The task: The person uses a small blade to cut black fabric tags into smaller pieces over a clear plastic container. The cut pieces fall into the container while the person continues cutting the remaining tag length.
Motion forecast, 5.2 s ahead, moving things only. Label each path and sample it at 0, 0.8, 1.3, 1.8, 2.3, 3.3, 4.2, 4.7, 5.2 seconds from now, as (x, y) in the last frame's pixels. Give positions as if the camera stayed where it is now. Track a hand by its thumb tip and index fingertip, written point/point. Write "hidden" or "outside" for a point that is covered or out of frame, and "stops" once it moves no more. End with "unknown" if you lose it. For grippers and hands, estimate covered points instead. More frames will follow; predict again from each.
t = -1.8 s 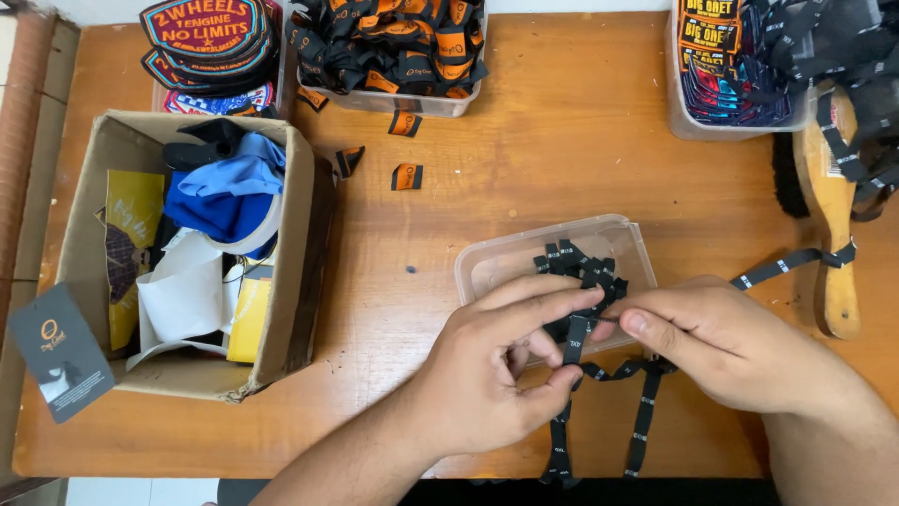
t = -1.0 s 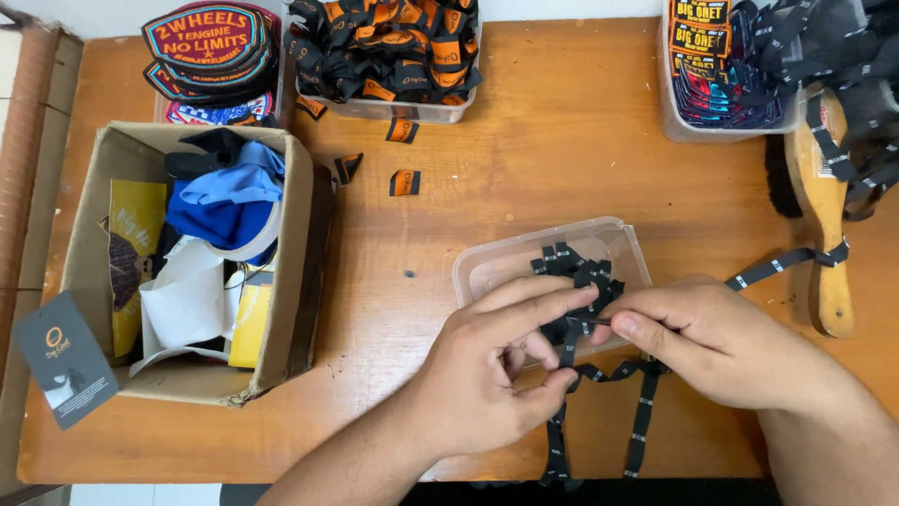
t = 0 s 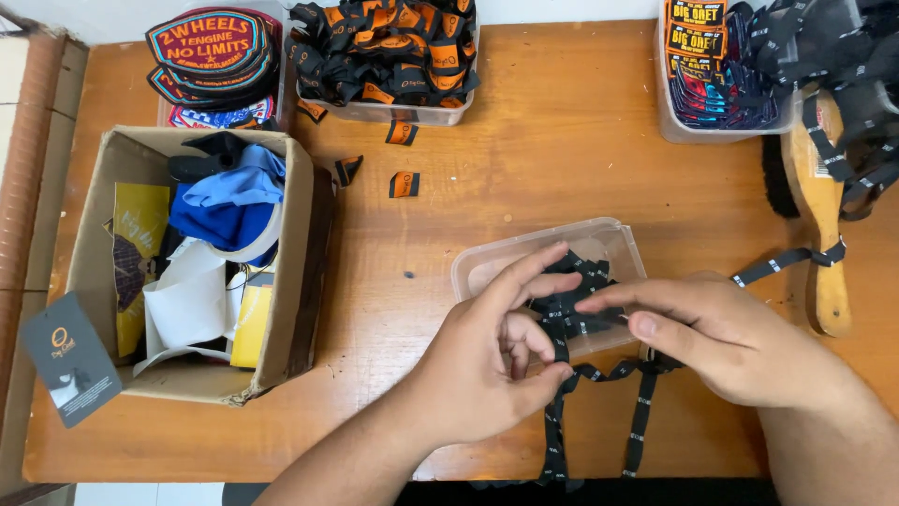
small black thread snips: (612, 318) (647, 305) (618, 320) (603, 327) (597, 327) (599, 323) (632, 319) (637, 309) (647, 303)
left hand: (568, 377)/(562, 248) (574, 365)/(580, 343) (558, 349)/(576, 299) (564, 359)/(582, 302) (564, 360)/(583, 301) (559, 367)/(583, 291) (570, 365)/(571, 259) (576, 375)/(566, 247) (573, 380)/(609, 350)
right hand: (634, 320)/(585, 313) (594, 318)/(601, 309) (634, 330)/(601, 327) (625, 330)/(583, 336) (618, 333)/(585, 337) (617, 326)/(590, 342) (599, 353)/(581, 307) (596, 327)/(596, 320) (606, 318)/(598, 311)

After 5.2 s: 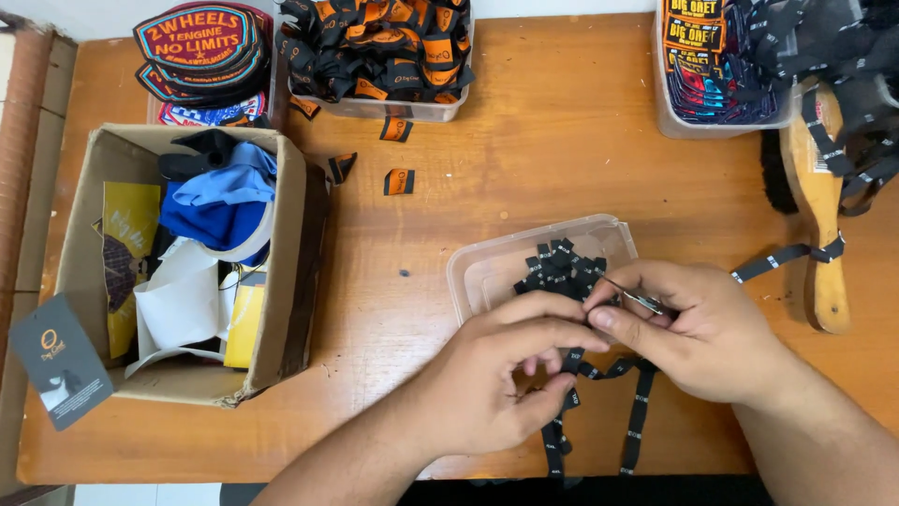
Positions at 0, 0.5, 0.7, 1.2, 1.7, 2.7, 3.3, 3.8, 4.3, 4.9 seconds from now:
black size-tag ribbon: (572, 361) (559, 352) (560, 353) (562, 355) (562, 355) (569, 359) (578, 344) (554, 338) (560, 346) (561, 348)
small black thread snips: (643, 301) (612, 325) (605, 323) (603, 326) (601, 326) (618, 347) (638, 298) (636, 314) (598, 328) (594, 328)
left hand: (568, 379)/(605, 349) (556, 373)/(583, 293) (557, 375)/(585, 293) (559, 376)/(588, 292) (558, 378)/(589, 292) (567, 369)/(565, 274) (574, 362)/(552, 283) (553, 345)/(578, 307) (560, 360)/(587, 309) (558, 362)/(589, 309)
right hand: (603, 316)/(594, 309) (626, 328)/(600, 338) (625, 326)/(594, 339) (622, 329)/(591, 342) (619, 329)/(592, 342) (582, 377)/(549, 324) (593, 317)/(602, 310) (655, 309)/(620, 330) (617, 331)/(584, 342) (613, 331)/(585, 347)

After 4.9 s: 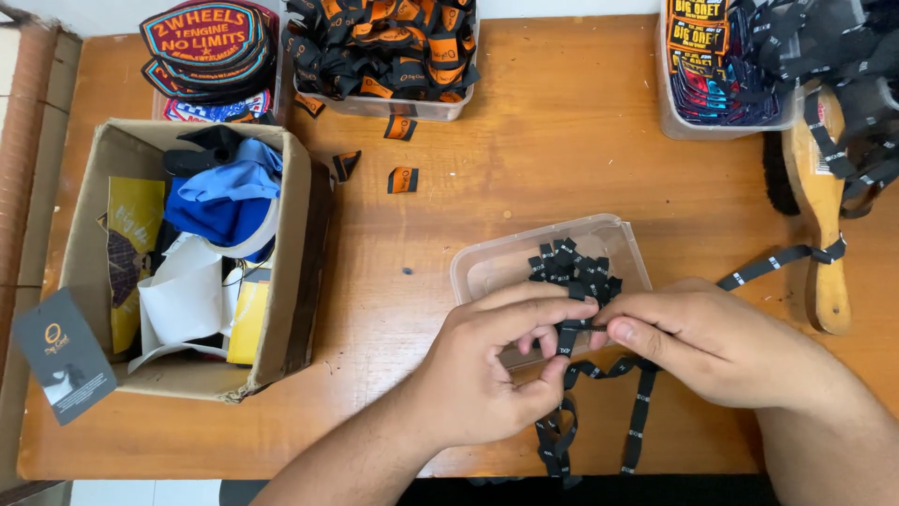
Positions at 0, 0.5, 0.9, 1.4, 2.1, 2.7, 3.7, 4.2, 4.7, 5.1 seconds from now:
black size-tag ribbon: (565, 347) (563, 348) (563, 347) (561, 344) (564, 341) (575, 343) (555, 323) (566, 335) stops
small black thread snips: (597, 327) (596, 325) (595, 325) (620, 314) (628, 315) (628, 307) (604, 316) (592, 325) stops
left hand: (561, 361)/(593, 308) (562, 359)/(592, 306) (562, 359)/(591, 306) (560, 359)/(584, 294) (561, 354)/(570, 261) (574, 357)/(562, 260) (560, 334)/(580, 297) (565, 346)/(588, 306) stops
right hand: (616, 330)/(588, 346) (615, 329)/(596, 347) (614, 327)/(602, 348) (615, 329)/(589, 326) (594, 332)/(581, 314) (585, 326)/(588, 319) (625, 319)/(599, 315) (606, 333)/(578, 336) (605, 329)/(585, 343) (601, 328)/(580, 344)

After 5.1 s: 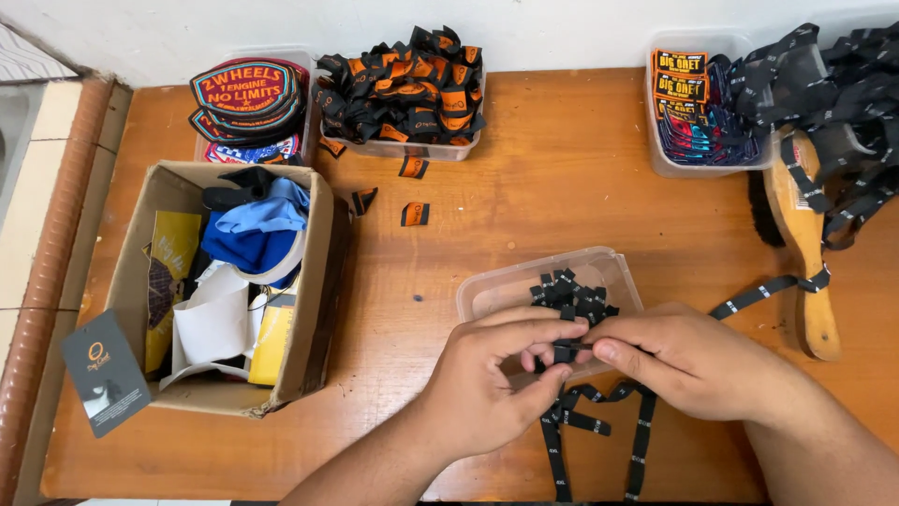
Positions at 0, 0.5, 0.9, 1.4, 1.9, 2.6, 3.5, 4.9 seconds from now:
black size-tag ribbon: (563, 357) (563, 355) (561, 355) (563, 365) (564, 370) (580, 366) (563, 358) (568, 365)
small black thread snips: (589, 346) (587, 345) (587, 344) (610, 349) (638, 345) (643, 323) (614, 340) (599, 342)
left hand: (565, 368)/(585, 328) (560, 365)/(583, 325) (562, 364)/(583, 321) (567, 384)/(566, 279) (569, 392)/(555, 265) (581, 394)/(563, 277) (566, 373)/(579, 315) (570, 386)/(586, 316)
right hand: (600, 350)/(581, 367) (598, 350)/(582, 362) (597, 347)/(588, 362) (617, 355)/(580, 347) (621, 373)/(584, 334) (599, 326)/(602, 324) (625, 343)/(601, 349) (614, 347)/(582, 355)

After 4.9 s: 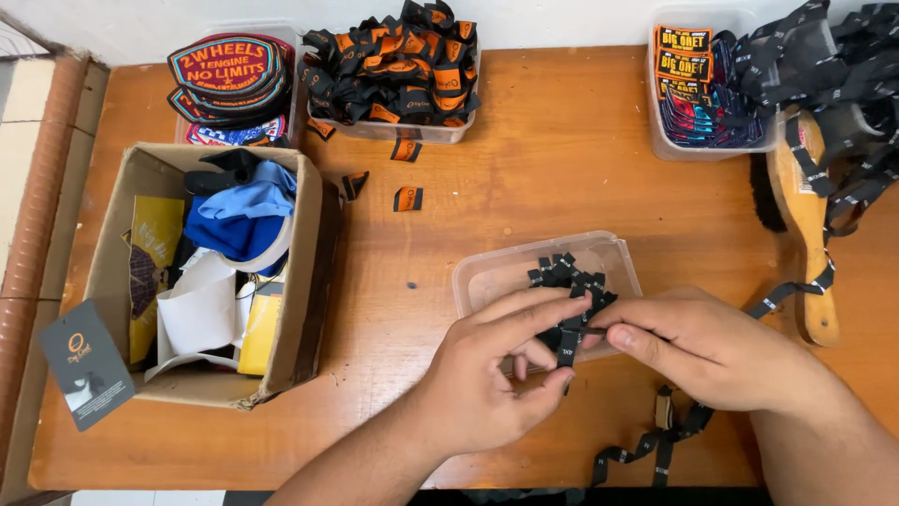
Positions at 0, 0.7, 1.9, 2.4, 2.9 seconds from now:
black size-tag ribbon: (566, 354) (566, 355) (568, 360) (570, 347) (545, 328)
small black thread snips: (597, 330) (595, 330) (612, 339) (629, 304) (616, 171)
left hand: (568, 375)/(584, 304) (565, 376)/(583, 302) (567, 378)/(594, 307) (570, 366)/(574, 325) (547, 340)/(568, 294)
right hand: (613, 336)/(580, 343) (611, 334)/(577, 344) (581, 359)/(559, 324) (589, 321)/(589, 308) (587, 183)/(593, 191)

